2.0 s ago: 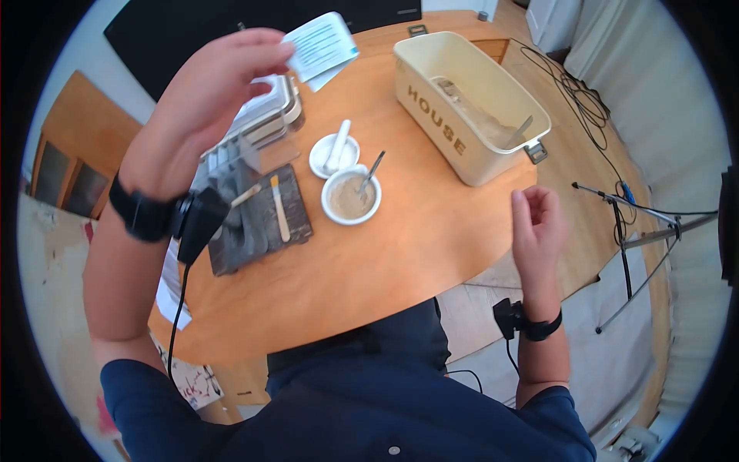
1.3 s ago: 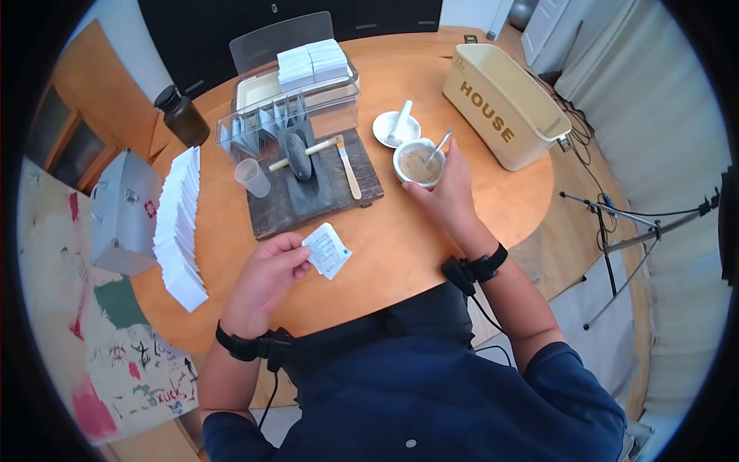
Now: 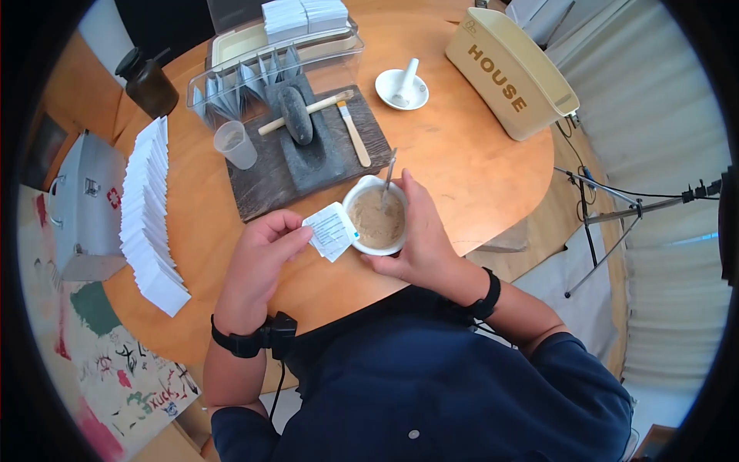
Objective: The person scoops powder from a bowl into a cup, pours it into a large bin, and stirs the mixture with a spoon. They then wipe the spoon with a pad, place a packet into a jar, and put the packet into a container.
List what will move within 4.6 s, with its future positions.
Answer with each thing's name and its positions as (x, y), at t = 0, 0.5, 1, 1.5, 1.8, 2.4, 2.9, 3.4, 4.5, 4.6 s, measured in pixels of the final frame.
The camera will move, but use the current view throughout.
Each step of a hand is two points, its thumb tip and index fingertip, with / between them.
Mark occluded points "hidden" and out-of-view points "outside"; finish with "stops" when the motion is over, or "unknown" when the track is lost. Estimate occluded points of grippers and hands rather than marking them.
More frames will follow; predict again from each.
small white and blue wipe packet: (330, 230) (291, 222) (255, 178) (206, 178) (241, 205) (351, 226) (348, 227) (364, 222) (362, 230) (361, 230)
small white and blue wipe packet: (333, 246) (296, 233) (255, 193) (263, 194) stops
wooden-handled brush: (353, 133) (353, 133) (353, 133) (356, 120) (386, 99) (399, 226) (404, 235) (429, 233) (407, 245) (417, 230)
left hand: (307, 230)/(309, 229) (271, 227)/(272, 228) (238, 186)/(237, 190) (193, 185)/(195, 189) (221, 218)/(220, 214) (339, 233)/(335, 229) (334, 235)/(333, 233) (338, 248)/(347, 236) (336, 254)/(349, 243) (333, 254)/(346, 243)
right hand: (369, 255)/(408, 170) (391, 132)/(396, 131) (364, 148)/(381, 142) (364, 136)/(377, 144) (397, 115)/(402, 124) (425, 247)/(431, 246) (430, 253)/(435, 251) (460, 250)/(461, 251) (442, 247)/(442, 248) (443, 246)/(443, 247)

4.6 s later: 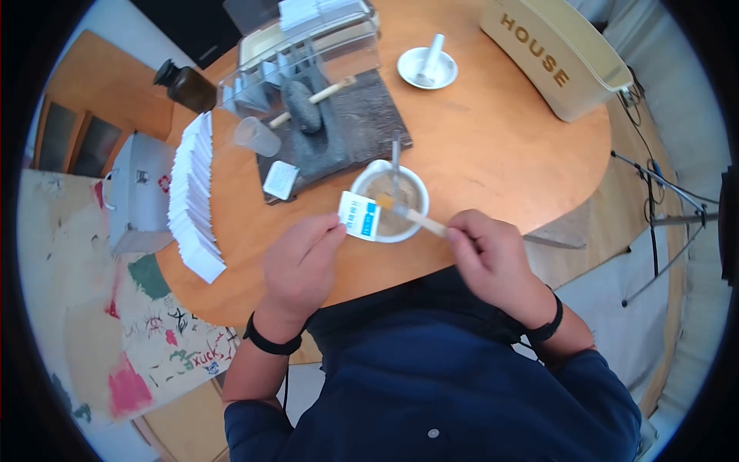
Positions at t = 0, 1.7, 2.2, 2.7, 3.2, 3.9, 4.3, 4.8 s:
small white and blue wipe packet: (359, 216) hidden hidden (252, 205) stops
small white and blue wipe packet: (281, 180) (281, 180) (275, 187) (354, 209) (370, 202) (377, 217) (370, 208) (360, 208)
wooden-handled brush: (418, 218) (427, 211) (426, 212) (407, 233) (417, 228) (417, 213) (413, 217) (408, 228)
left hand: (330, 238)/(339, 228) (271, 193)/(256, 182) (262, 195)/(260, 202) (330, 219)/(328, 222) (349, 210)/(349, 210) (353, 220)/(354, 222) (347, 217)/(350, 218) (337, 215)/(338, 217)
right hand: (448, 238)/(448, 240) (461, 227)/(462, 231) (461, 227)/(463, 230) (446, 245)/(446, 246) (454, 242)/(454, 242) (448, 233)/(448, 233) (439, 242)/(441, 242) (441, 244)/(443, 244)

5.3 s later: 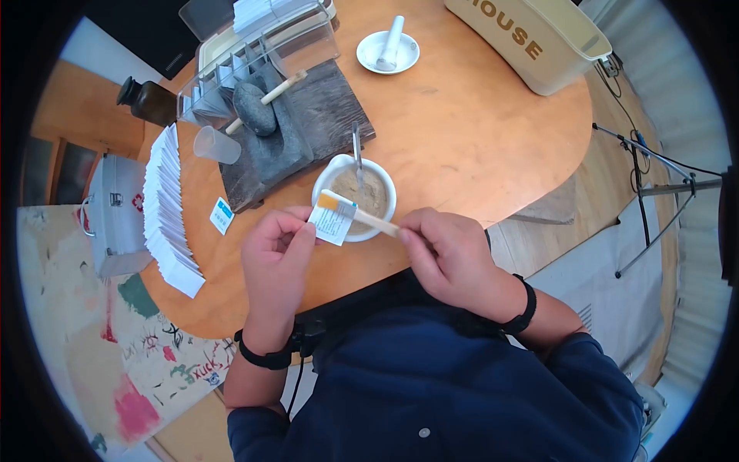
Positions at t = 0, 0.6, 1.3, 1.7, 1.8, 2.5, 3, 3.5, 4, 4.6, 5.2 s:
small white and blue wipe packet: (333, 217) (326, 212) (327, 218) (334, 216) (334, 217) (244, 221) (226, 224) stops
wooden-handled brush: (366, 218) (391, 211) (388, 221) (369, 232) (380, 213) (404, 109) (334, 96) (339, 100) stops
left hand: (308, 225)/(308, 228) (300, 223)/(301, 225) (305, 238)/(306, 230) (312, 236)/(313, 228) (313, 236)/(313, 228) (223, 240)/(221, 239) (204, 228)/(202, 232) (212, 218)/(201, 206) (166, 109)/(165, 105) (204, 63)/(203, 72) (206, 66)/(208, 64)
right hand: (409, 229)/(410, 228) (420, 232)/(421, 232) (427, 237)/(426, 238) (417, 235)/(418, 237) (413, 231)/(414, 233) (425, 140)/(426, 146) (345, 103)/(359, 111) (373, 73)/(384, 76) outside outside outside

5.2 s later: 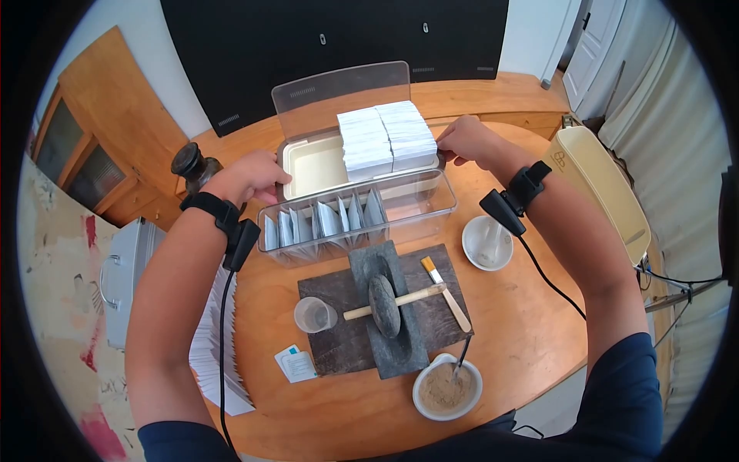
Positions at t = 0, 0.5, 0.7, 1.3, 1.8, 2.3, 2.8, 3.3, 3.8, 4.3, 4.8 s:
left hand: (290, 178)/(288, 172) (294, 179)/(284, 180) (293, 176)/(282, 180) (288, 174)/(280, 180) (284, 166)/(276, 173) (278, 169)/(272, 176) (271, 170)/(275, 176) (274, 166)/(275, 171) (285, 171)/(284, 171) (289, 168)/(288, 167) (290, 176)/(292, 172)
right hand: (437, 145)/(439, 153) (431, 149)/(440, 155) (430, 142)/(438, 152) (437, 138)/(441, 149) (435, 121)/(443, 133) (430, 126)/(439, 137) (427, 125)/(434, 137) (426, 123)/(435, 136) (427, 128)/(432, 132) (431, 131)/(433, 129) (434, 133)/(431, 130)

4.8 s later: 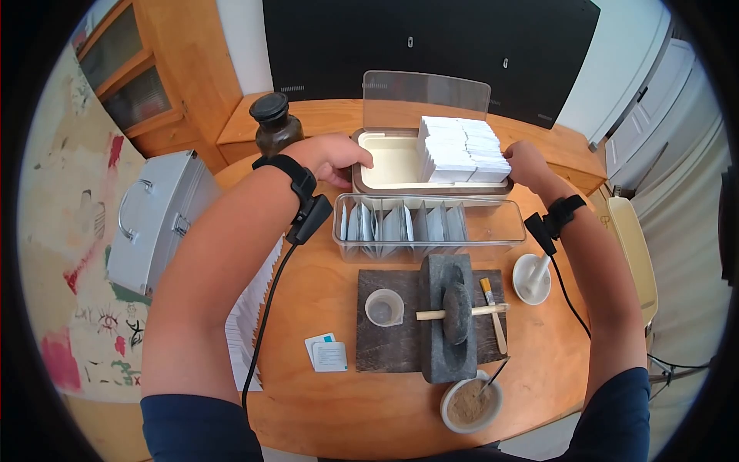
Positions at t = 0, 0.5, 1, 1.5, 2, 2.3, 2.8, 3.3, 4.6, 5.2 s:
cream box lid tray with clear flap and paper packets: (432, 162) (435, 161) (436, 160) (439, 156) (441, 155) (437, 161) (436, 162) (439, 160) (447, 158) (448, 156)
left hand: (372, 165)/(371, 161) (376, 163)/(374, 160) (372, 161)/(368, 158) (368, 158)/(364, 154) (371, 159)/(364, 156) (365, 161)/(364, 156) (365, 159)/(359, 155) (358, 139)/(357, 147) (360, 159)/(368, 155) (361, 167)/(369, 159)
right hand: (508, 168)/(505, 165) (507, 163)/(507, 163) (511, 156)/(513, 156) (516, 145)/(517, 144) (519, 142)/(519, 141) (509, 162)/(513, 159) (498, 140)/(491, 150) (505, 142)/(491, 146) (520, 146)/(506, 147) (522, 144)/(509, 145)

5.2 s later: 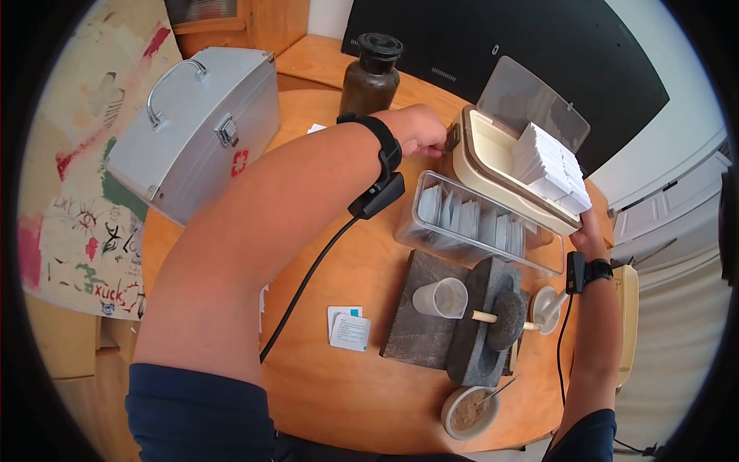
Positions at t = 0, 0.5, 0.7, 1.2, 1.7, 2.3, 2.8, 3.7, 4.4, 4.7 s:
small white and blue wipe packet: (343, 315) (343, 315) (343, 315) (343, 315) (343, 315) (343, 315) (343, 315) (491, 149) hidden hidden
small white and blue wipe packet: (350, 331) (350, 331) (350, 331) (350, 331) (350, 331) (350, 331) (350, 331) (497, 159) hidden hidden
cream box lid tray with clear flap and paper packets: (518, 171) (516, 171) (516, 171) (517, 173) (517, 174) (569, 155) (596, 220) (613, 241) (602, 243) (597, 222)
left hand: (442, 146)/(452, 141) (442, 154)/(453, 148) (442, 150)/(451, 146) (455, 140)/(449, 147) (453, 149)/(456, 159) (440, 129)/(434, 126) (346, 325)/(338, 301) (498, 159)/(499, 147) (508, 186)/(505, 178) (573, 143)/(561, 161)
right hand: (578, 188)/(566, 183) (577, 186)/(564, 183) (578, 187)/(565, 183) (578, 189)/(565, 185) (576, 190)/(563, 185) (622, 198)/(610, 190) (643, 271)/(634, 260) (642, 299)/(636, 287) (636, 296)/(629, 287) (636, 273)/(626, 263)

